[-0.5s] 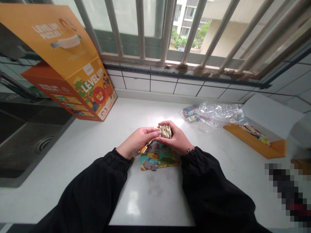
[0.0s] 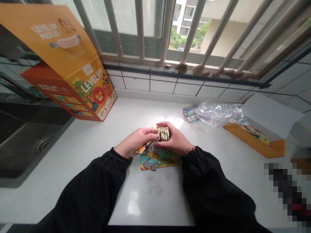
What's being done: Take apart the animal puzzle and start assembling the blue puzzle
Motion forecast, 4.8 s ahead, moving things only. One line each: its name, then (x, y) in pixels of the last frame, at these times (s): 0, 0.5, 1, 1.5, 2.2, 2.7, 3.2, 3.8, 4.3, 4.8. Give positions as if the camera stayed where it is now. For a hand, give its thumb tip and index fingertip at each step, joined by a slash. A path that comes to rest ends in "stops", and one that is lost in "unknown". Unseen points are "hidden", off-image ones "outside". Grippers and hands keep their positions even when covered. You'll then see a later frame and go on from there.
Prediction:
stack of yellow-backed puzzle pieces: (164, 133) (166, 131) (170, 127) (163, 134) (166, 131) (167, 131) (158, 133) (156, 135) (144, 126) (138, 124)
small bunch of animal puzzle pieces: (143, 148) (143, 141) (152, 133) (147, 130) (149, 129) (143, 132) hidden hidden hidden hidden
orange section of the animal puzzle: (156, 145) (156, 145) (156, 145) (156, 145) (156, 145) (156, 145) (156, 145) (156, 145) (156, 145) (161, 138)
left hand: (162, 138)/(164, 135) (155, 132)/(157, 132) (154, 132)/(157, 132) (158, 127)/(153, 123) (149, 125)/(147, 119) (143, 121)/(147, 119) (142, 120)/(160, 119) (162, 135)/(167, 131) (151, 124)/(151, 122) (144, 119)/(143, 121)
right hand: (155, 145)/(157, 127) (159, 138)/(160, 125) (162, 129)/(165, 122) (155, 138)/(156, 129) (165, 127)/(162, 123) (165, 127)/(162, 123) (149, 138)/(154, 128) (155, 142)/(153, 125) (166, 128)/(168, 115) (160, 143)/(162, 123)

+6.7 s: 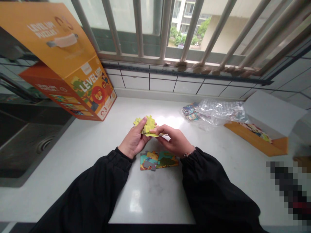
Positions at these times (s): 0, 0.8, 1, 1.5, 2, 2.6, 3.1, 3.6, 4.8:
stack of yellow-backed puzzle pieces: (144, 125) (134, 122) (144, 124) (144, 126) (140, 124) (140, 123) (146, 126) (138, 123) (145, 126)
orange section of the animal puzzle: (156, 135) (157, 129) (164, 121) (159, 125) (157, 125) (165, 122) hidden hidden hidden
left hand: (148, 119)/(152, 121) (138, 116)/(137, 118) (146, 117)/(148, 120) (151, 124)/(153, 121) (146, 122)/(147, 119) (143, 120)/(144, 119) (150, 121)/(154, 122) (141, 117)/(141, 118) (150, 122)/(150, 122)
right hand: (158, 138)/(157, 136) (163, 128)/(163, 125) (167, 125)/(165, 121) (157, 134)/(158, 119) (158, 132)/(160, 124) (166, 127)/(169, 124) (154, 135)/(154, 128) (156, 137)/(153, 132) (155, 134)/(155, 132)

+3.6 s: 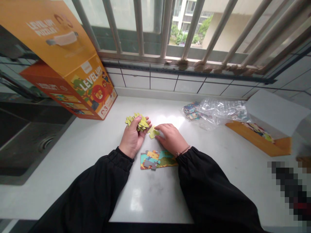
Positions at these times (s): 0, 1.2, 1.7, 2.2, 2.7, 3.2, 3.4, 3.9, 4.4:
stack of yellow-backed puzzle pieces: (138, 122) (145, 126) (136, 122) (143, 124) (145, 125) (143, 125) (145, 125) (137, 122) (138, 122)
loose grey and orange puzzle pieces: (151, 160) (151, 160) (152, 156) (164, 129) (152, 125) (152, 120) hidden hidden hidden
green and teal strip of the animal puzzle: (161, 160) (161, 160) (161, 160) (161, 160) (161, 160) (161, 160) (161, 160) (154, 144) (169, 152)
left hand: (141, 116)/(141, 118) (150, 121)/(150, 122) (141, 116)/(140, 117) (148, 119)/(148, 120) (151, 121)/(151, 122) (149, 120)/(148, 121) (152, 121)/(151, 121) (144, 117)/(142, 118) (145, 118)/(143, 118)
right hand: (156, 137)/(153, 131) (155, 133)/(155, 131) (152, 163)/(150, 149) (165, 123)/(166, 125) (155, 133)/(152, 130) (154, 135)/(155, 123) (154, 136)/(150, 124) (148, 152)/(150, 137) (158, 135)/(159, 131)

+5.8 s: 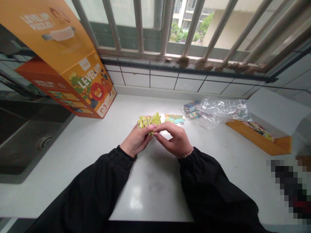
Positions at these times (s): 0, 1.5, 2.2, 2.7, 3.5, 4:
stack of yellow-backed puzzle pieces: (148, 123) (147, 124) (147, 124) (148, 124) (142, 122) (138, 121)
green and teal strip of the animal puzzle: (174, 119) (171, 120) (167, 124) (169, 116) (154, 126) (150, 124)
left hand: (157, 126)/(157, 119) (157, 124)/(152, 119) (157, 124)/(153, 121) (155, 123)/(156, 120) (149, 119)/(154, 119) (143, 116)/(147, 116)
right hand: (155, 135)/(154, 133) (175, 125)/(179, 113) (171, 129)/(166, 126) (170, 126)/(169, 125) (159, 135)/(159, 137) (158, 133)/(159, 138)

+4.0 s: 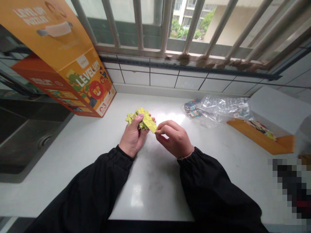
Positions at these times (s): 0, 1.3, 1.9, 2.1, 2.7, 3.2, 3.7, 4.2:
stack of yellow-backed puzzle pieces: (138, 120) (147, 123) (156, 135) (158, 145) (176, 121) (245, 111) (179, 119) (157, 136)
green and teal strip of the animal puzzle: (149, 122) (156, 123) hidden hidden hidden hidden hidden hidden
clear plastic bag: (225, 107) (225, 107) (225, 107) (225, 107) (225, 107) (218, 108) (176, 97) (147, 110)
left hand: (143, 114)/(146, 114) (153, 120)/(156, 118) (160, 139)/(166, 127) (163, 159)/(170, 148) (154, 117)/(160, 124) (159, 122)/(159, 126) (157, 120)/(156, 119) (148, 115)/(149, 117)
right hand: (158, 132)/(159, 138) (157, 131)/(158, 130) (158, 141)/(161, 115) (160, 163)/(149, 133) (173, 129)/(179, 113) (242, 107)/(254, 107) (171, 127)/(183, 111) (154, 145)/(155, 129)

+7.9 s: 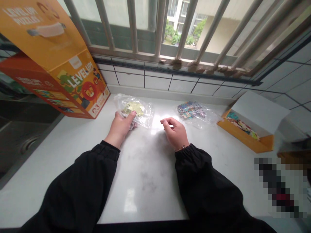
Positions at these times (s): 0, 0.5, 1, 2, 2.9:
stack of yellow-backed puzzle pieces: (133, 110) (143, 111) (144, 111) (125, 109) (119, 103)
clear plastic bag: (135, 110) (132, 107) (131, 108) (127, 109) (119, 105)
left hand: (136, 112)/(129, 110) (132, 114)/(121, 99) (124, 113)/(117, 107) (140, 125)/(145, 117) (157, 137)/(161, 132)
right hand: (163, 121)/(161, 123) (166, 120)/(164, 123) (159, 124)/(161, 114) (154, 124)/(144, 119) (177, 125)/(183, 114)

